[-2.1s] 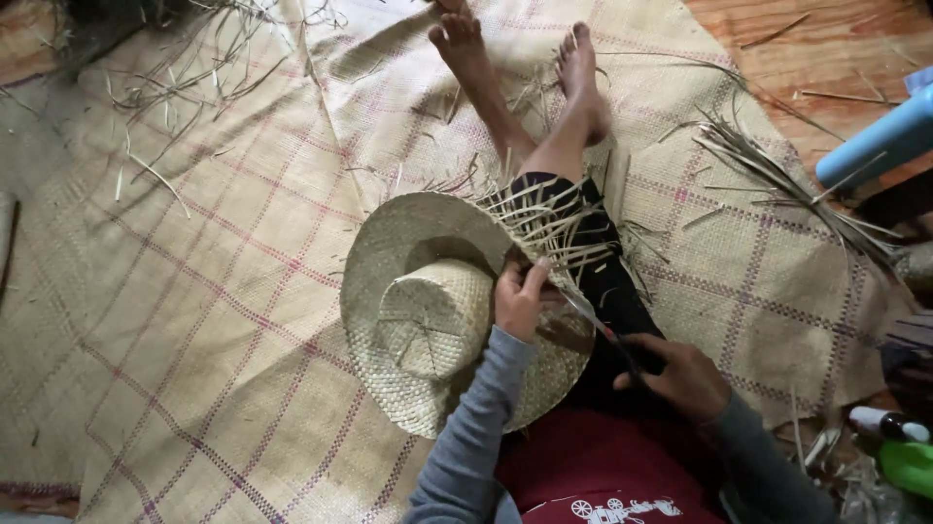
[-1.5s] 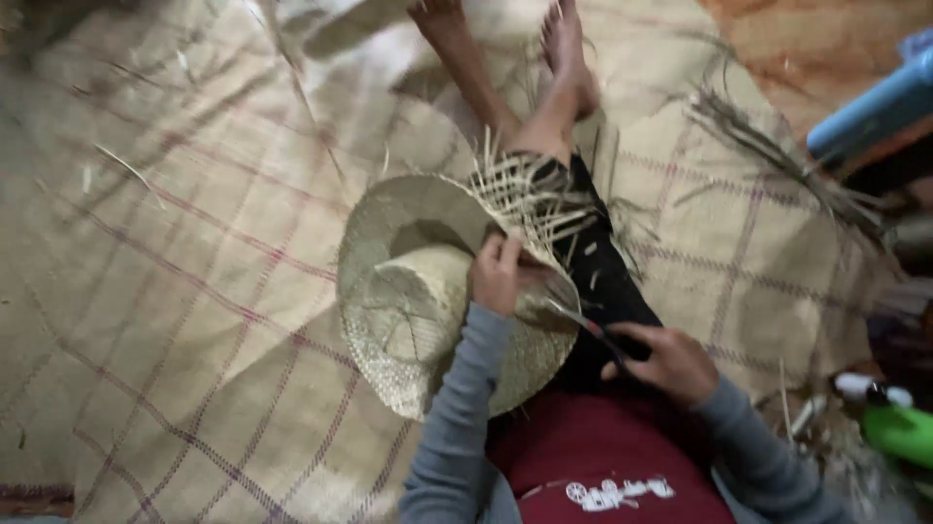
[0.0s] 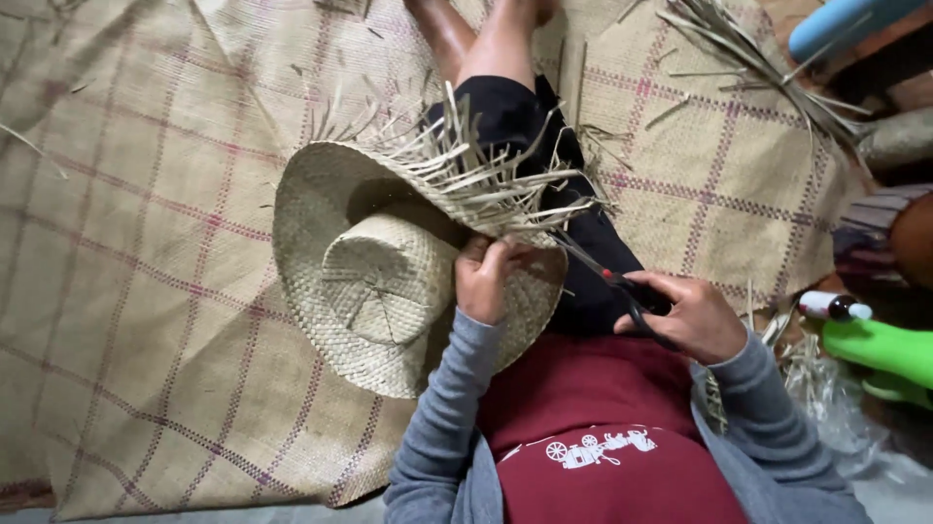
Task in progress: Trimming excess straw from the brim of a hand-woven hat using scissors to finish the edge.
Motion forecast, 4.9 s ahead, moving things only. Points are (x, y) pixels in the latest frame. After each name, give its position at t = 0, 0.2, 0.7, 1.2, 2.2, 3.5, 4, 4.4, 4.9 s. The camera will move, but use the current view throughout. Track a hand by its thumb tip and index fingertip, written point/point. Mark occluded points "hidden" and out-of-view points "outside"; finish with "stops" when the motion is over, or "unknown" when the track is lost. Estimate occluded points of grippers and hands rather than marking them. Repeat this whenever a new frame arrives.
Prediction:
black-handled scissors with red pivot: (615, 282) (611, 287) (610, 286) (601, 281) (601, 279) stops
right hand: (621, 330)/(627, 281) (619, 336)/(623, 288) (616, 331)/(621, 288) (608, 322)/(613, 286) (606, 322)/(609, 290) (606, 330)/(611, 282) (605, 319)/(610, 281) (609, 322)/(613, 286) (606, 315)/(610, 281)

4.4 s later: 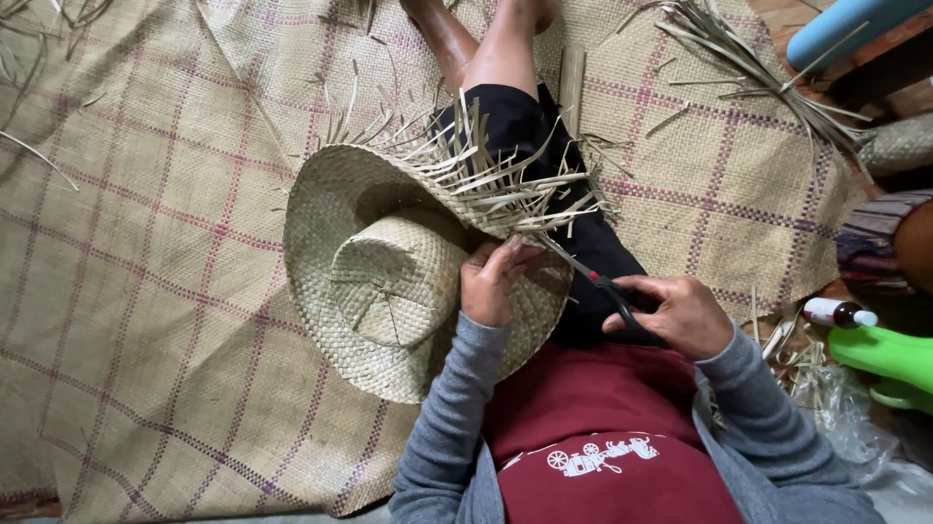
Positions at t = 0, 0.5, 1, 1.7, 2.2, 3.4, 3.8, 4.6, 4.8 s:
black-handled scissors with red pivot: (602, 282) (599, 279) (603, 277) (595, 280) (588, 279) (595, 271) stops
left hand: (514, 239)/(509, 249) (517, 239)/(514, 246) (516, 240)/(513, 247) (514, 237)/(506, 243) (538, 242)/(519, 229) (511, 217)/(523, 230) (510, 216)/(525, 230) (489, 200)/(510, 212) (509, 213)/(506, 214)
right hand: (612, 328)/(615, 291) (609, 321)/(612, 286) (612, 326)/(613, 285) (604, 320)/(611, 280) (596, 318)/(604, 281) (605, 316)/(606, 283) (601, 315)/(603, 283) (598, 313)/(606, 267) (594, 309)/(603, 266)

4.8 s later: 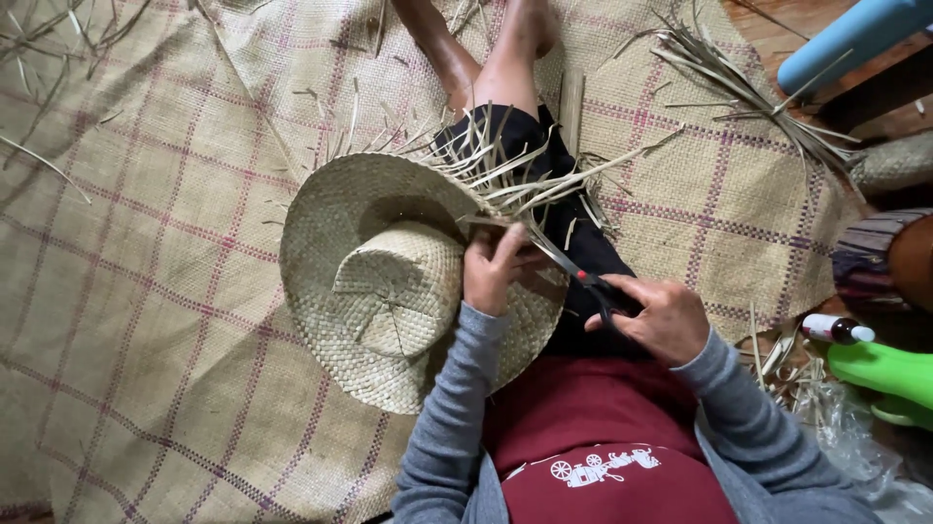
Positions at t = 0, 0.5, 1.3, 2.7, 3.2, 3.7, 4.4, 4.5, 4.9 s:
left hand: (512, 227)/(508, 229) (514, 230)/(515, 234) (514, 230)/(516, 234) (515, 230)/(521, 234) (527, 247)/(534, 258) (533, 244)/(540, 251) stops
right hand: (594, 322)/(602, 280) (595, 322)/(602, 284) (598, 316)/(599, 283) (593, 314)/(601, 276) (597, 336)/(599, 296) (598, 336)/(603, 299) stops

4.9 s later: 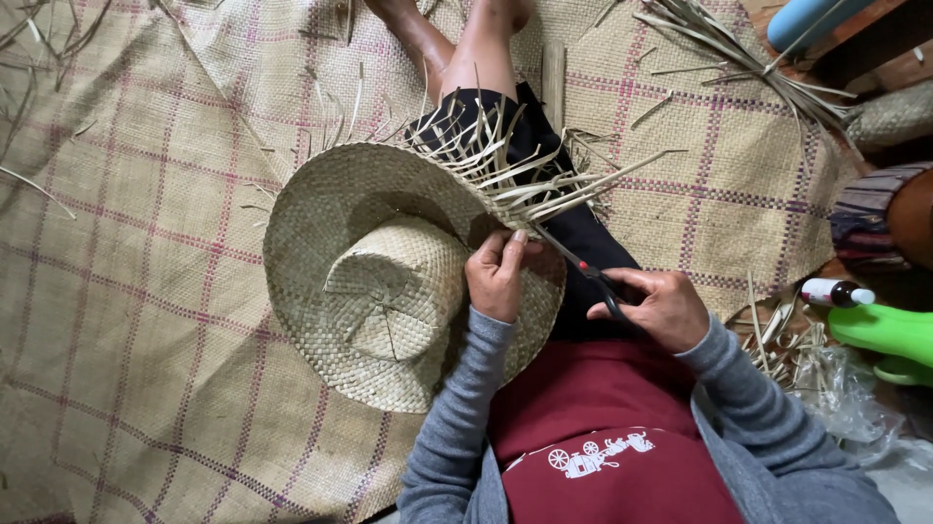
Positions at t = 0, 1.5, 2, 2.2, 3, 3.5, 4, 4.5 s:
black-handled scissors with red pivot: (592, 274) (588, 272) (586, 271) (585, 271) (574, 278) (571, 280) (580, 286) (590, 272)
left hand: (523, 232)/(533, 242) (524, 235)/(534, 244) (524, 234)/(533, 244) (525, 234)/(533, 244) (522, 229)/(480, 203) (517, 229)/(478, 201) (510, 227)/(475, 190) (512, 235)/(471, 205)
right hand: (597, 314)/(600, 279) (594, 318)/(595, 284) (592, 314)/(594, 282) (590, 315)/(593, 284) (575, 310)/(585, 274) (575, 310)/(584, 274) (586, 326)/(595, 286) (562, 313)/(588, 250)

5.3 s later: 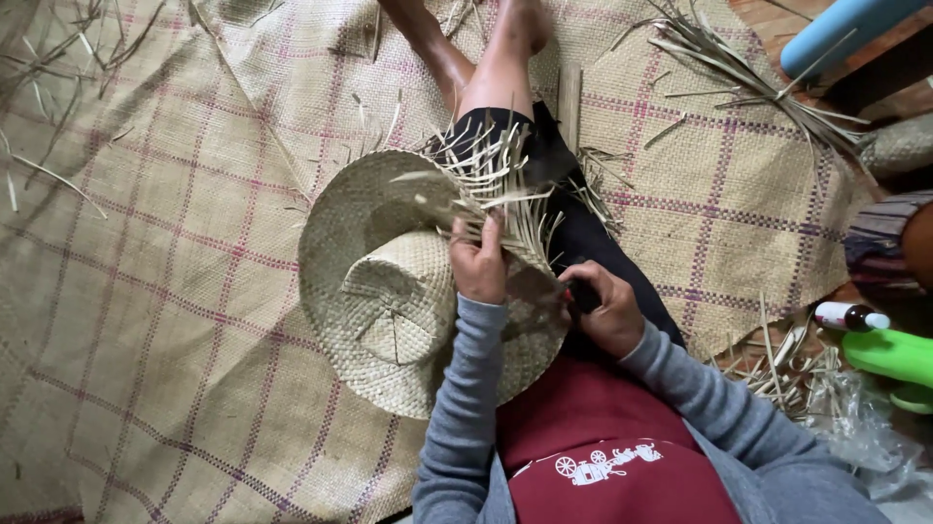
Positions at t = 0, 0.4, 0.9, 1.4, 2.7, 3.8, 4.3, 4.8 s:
black-handled scissors with red pivot: (577, 295) (583, 291) (603, 276) (576, 259) (607, 315) stops
left hand: (500, 218)/(492, 215) (483, 216)/(485, 222) (515, 254)/(520, 252) (549, 258)/(518, 244) (517, 257)/(514, 263) (516, 262)/(511, 270) stops
right hand: (560, 305)/(560, 278) (574, 332)/(589, 287) (567, 307)/(582, 261) (542, 267)/(551, 230) (612, 366)/(618, 325) (613, 354)/(613, 326) stops

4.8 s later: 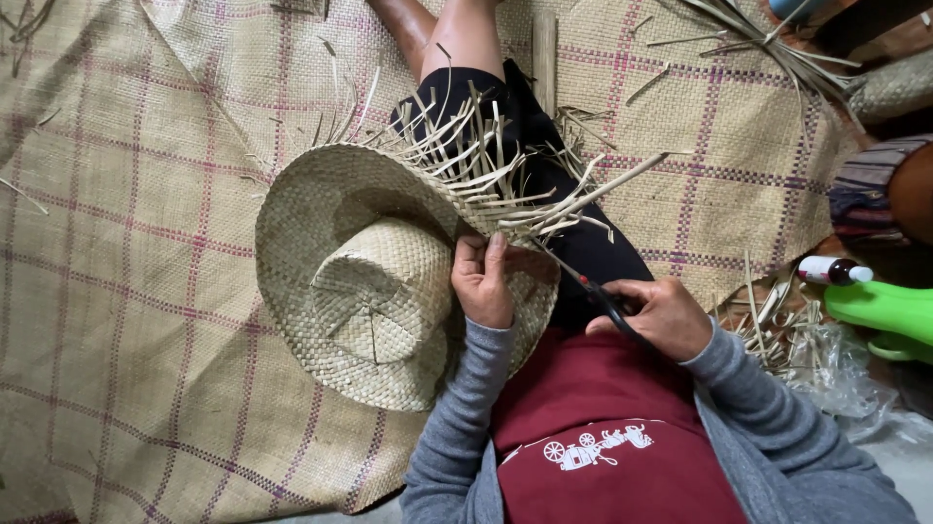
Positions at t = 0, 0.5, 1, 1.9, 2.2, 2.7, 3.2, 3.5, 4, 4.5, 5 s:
black-handled scissors with red pivot: (590, 288) (591, 281) (592, 286) (592, 279) (592, 279) (596, 278) (600, 270) (590, 271) stops
left hand: (492, 238)/(489, 246) (493, 238)/(490, 246) (503, 236)/(498, 244) (503, 234)/(499, 242) (504, 234)/(500, 242) stops
right hand: (594, 325)/(596, 297) (593, 324)/(596, 297) (595, 329)/(599, 293) (596, 318)/(595, 292) (596, 319)/(596, 296) (598, 326)/(600, 285) (601, 315)/(611, 274) (595, 315)/(602, 282) stops

